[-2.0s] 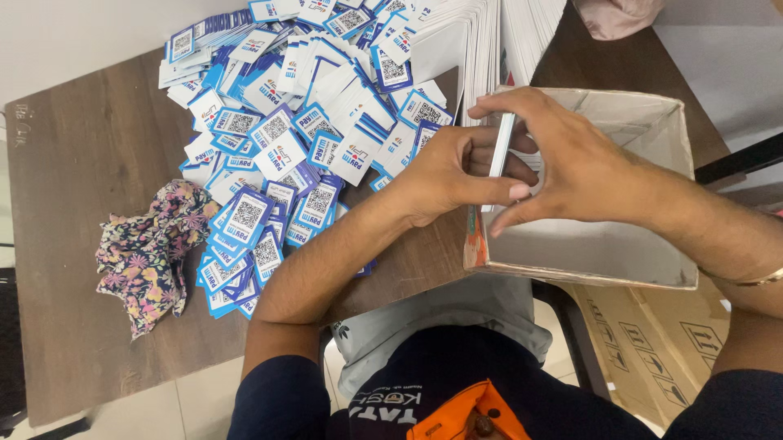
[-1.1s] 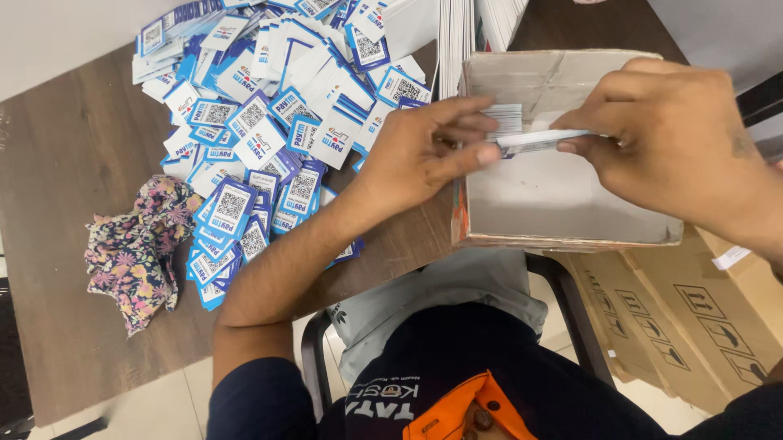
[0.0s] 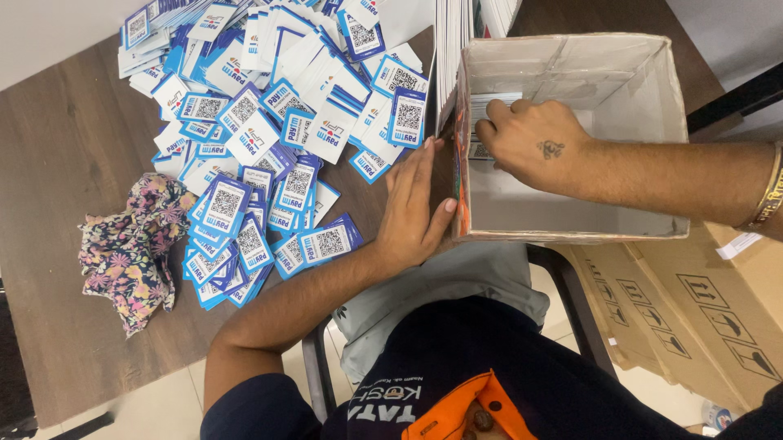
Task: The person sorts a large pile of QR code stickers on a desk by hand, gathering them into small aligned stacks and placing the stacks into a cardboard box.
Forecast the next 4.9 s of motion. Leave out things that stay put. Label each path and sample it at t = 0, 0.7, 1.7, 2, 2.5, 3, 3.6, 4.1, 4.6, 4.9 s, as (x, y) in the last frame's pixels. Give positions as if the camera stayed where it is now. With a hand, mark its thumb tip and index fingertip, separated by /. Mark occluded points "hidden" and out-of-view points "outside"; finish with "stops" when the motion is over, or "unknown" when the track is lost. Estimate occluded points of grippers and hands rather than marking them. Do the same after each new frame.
stack of blue and white QR stickers: hidden hidden hidden hidden hidden (243, 198) (246, 200) (262, 195) (276, 186) (285, 158)
left hand: (454, 200)/(426, 141) (452, 199)/(429, 143) (451, 197)/(427, 140) (453, 195)/(428, 139) (345, 215)/(304, 173) (290, 237)/(192, 197) (273, 209)/(223, 190) (283, 204)/(229, 190) (299, 204)/(242, 163) (332, 192)/(262, 131)
right hand: (504, 155)/(504, 133) (493, 157)/(504, 111) (541, 163)/(542, 138) (533, 160)/(538, 127) (442, 160)/(454, 119) (331, 201)/(257, 161) (304, 208)/(229, 170) (301, 204)/(255, 167) (303, 199)/(282, 166) (295, 175)/(286, 145)

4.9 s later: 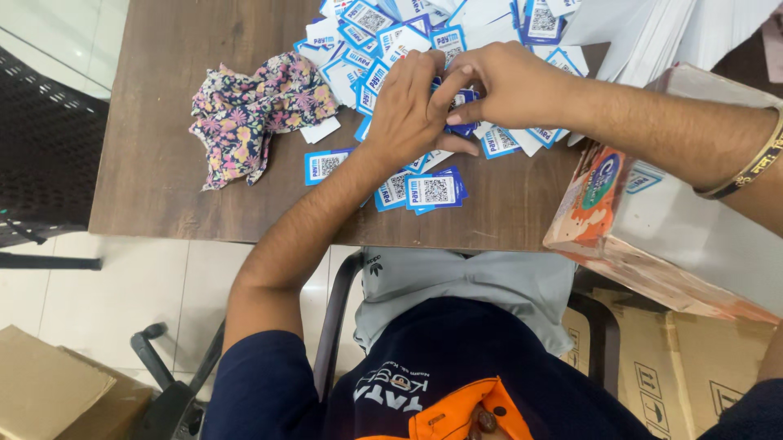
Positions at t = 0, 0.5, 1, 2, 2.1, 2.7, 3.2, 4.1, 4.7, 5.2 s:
stack of blue and white QR stickers: (458, 103) (578, 72) (588, 101) (577, 95) (579, 93) (580, 96) (584, 103) (572, 116) (580, 119) (580, 126)
left hand: (471, 156)/(469, 66) (546, 104)/(526, 26) (561, 130)/(586, 52) (585, 109)/(559, 20) (587, 117)/(558, 16) (556, 61)/(561, 17) (573, 71)/(587, 43) (583, 78)/(571, 58) (595, 76)/(577, 27) (599, 83)/(585, 31)
right hand: (456, 122)/(460, 93) (596, 86)/(591, 64) (613, 114)/(585, 97) (584, 131)/(589, 102) (585, 130)/(590, 103) (595, 119)/(588, 104) (623, 94)/(587, 88) (545, 175)/(593, 119) (556, 193)/(608, 33) (554, 186)/(596, 60)

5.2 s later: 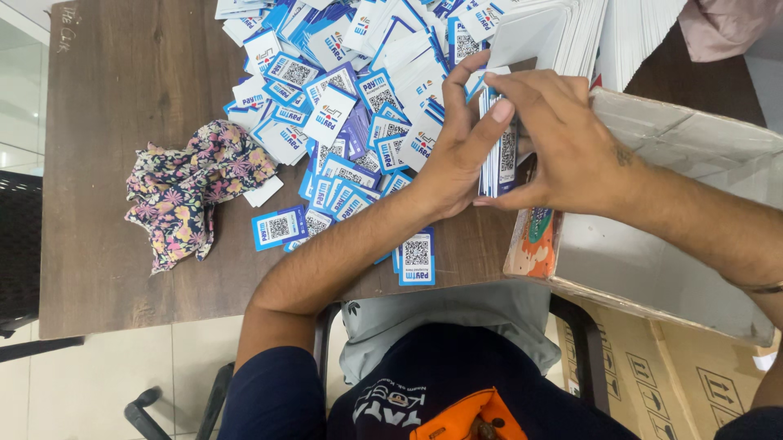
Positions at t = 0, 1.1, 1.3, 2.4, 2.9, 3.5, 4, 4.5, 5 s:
stack of blue and white QR stickers: (498, 144) (531, 129) (530, 134) (529, 158) (559, 231) (634, 232) (600, 199) (567, 204) (569, 204)
left hand: (502, 104)/(486, 50) (531, 174)/(544, 135) (534, 182)/(546, 143) (525, 203)/(531, 174) (545, 272)/(570, 205) (647, 256)/(635, 196) (576, 185)/(599, 157) (555, 266)/(553, 172) (573, 299)/(577, 198)
right hand: (488, 203)/(494, 84) (499, 201)/(535, 61) (500, 198)/(524, 75) (554, 208)/(523, 118) (599, 250)/(559, 212) (689, 243)/(660, 217) (608, 210)/(618, 184) (578, 210)/(590, 198) (565, 210)/(589, 186)

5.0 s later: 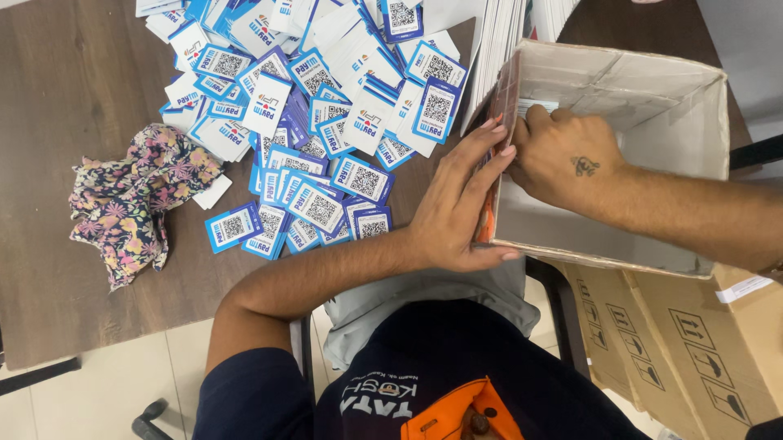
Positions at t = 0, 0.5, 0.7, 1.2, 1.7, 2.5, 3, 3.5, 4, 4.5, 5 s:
stack of blue and white QR stickers: hidden hidden hidden hidden hidden (335, 63) (293, 68) (297, 70) (306, 78) (343, 81) (336, 89)
left hand: (520, 253)/(508, 150) (519, 239)/(509, 139) (464, 170)/(436, 97) (392, 129)/(342, 72) (409, 137)/(396, 75) (351, 103)/(345, 44) (276, 56)/(278, 24) (278, 59)/(278, 26) (296, 73)/(290, 33) (303, 64)/(350, 43) (283, 57)/(322, 43)
right hand: (513, 165)/(532, 137) (512, 178)/(544, 132) (537, 153)/(588, 118) (437, 74)/(450, 33) (429, 87)/(432, 44) (419, 78)/(416, 29) (391, 91)/(332, 39) (381, 62)/(374, 28) outside (333, 79)/(344, 68) (369, 31)/outside

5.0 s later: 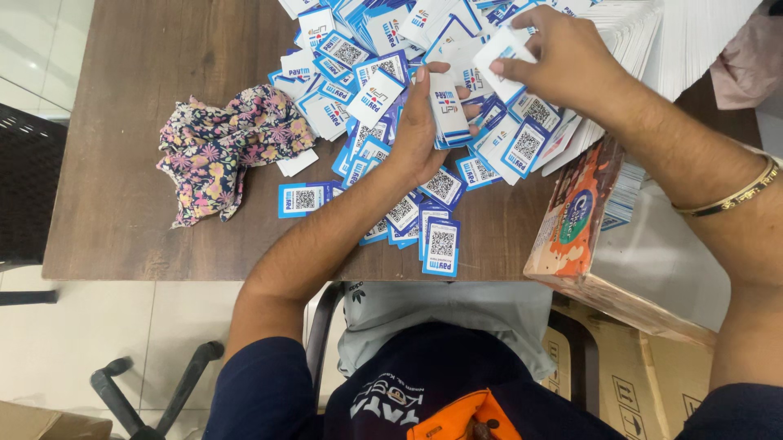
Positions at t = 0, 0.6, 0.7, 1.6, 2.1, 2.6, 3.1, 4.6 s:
stack of blue and white QR stickers: (448, 110) (454, 116) (452, 115) (459, 114) (556, 182) (617, 240) (658, 227) (577, 225)
left hand: (417, 69)/(448, 69) (420, 78)/(475, 78) (411, 74)/(479, 82) (468, 115)/(478, 94) (573, 198)/(586, 156) (673, 259)/(677, 228) (674, 188)/(660, 139) (629, 187)/(639, 119)
right hand: (499, 72)/(521, 24) (451, 165)/(433, 73) (454, 163)/(435, 75) (458, 165)/(446, 70) (597, 190)/(559, 151) (673, 255)/(654, 221) (686, 253)/(694, 216) (589, 245)/(579, 221)

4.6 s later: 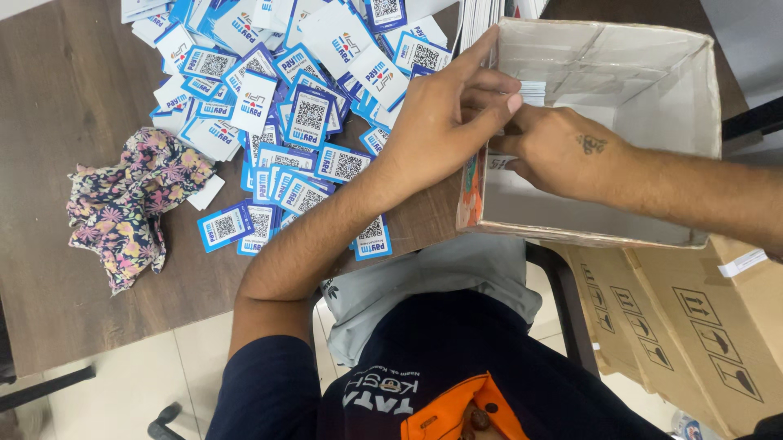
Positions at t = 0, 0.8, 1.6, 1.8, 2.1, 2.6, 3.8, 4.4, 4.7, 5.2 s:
left hand: (510, 105)/(495, 25) (509, 97)/(493, 22) (513, 98)/(495, 18) (512, 96)/(494, 18) (510, 94)/(491, 16) (505, 95)/(483, 20) (509, 99)/(489, 19) (510, 98)/(489, 19) (498, 104)/(478, 17) (290, 102)/(241, 57)
right hand: (516, 172)/(499, 151) (568, 130)/(571, 96) (542, 138)/(529, 123) (555, 140)/(539, 116) (554, 141)/(536, 108) (555, 138)/(539, 103) (562, 153)/(552, 134) (563, 164)/(552, 151) (567, 166)/(586, 156) (379, 71)/(383, 32)

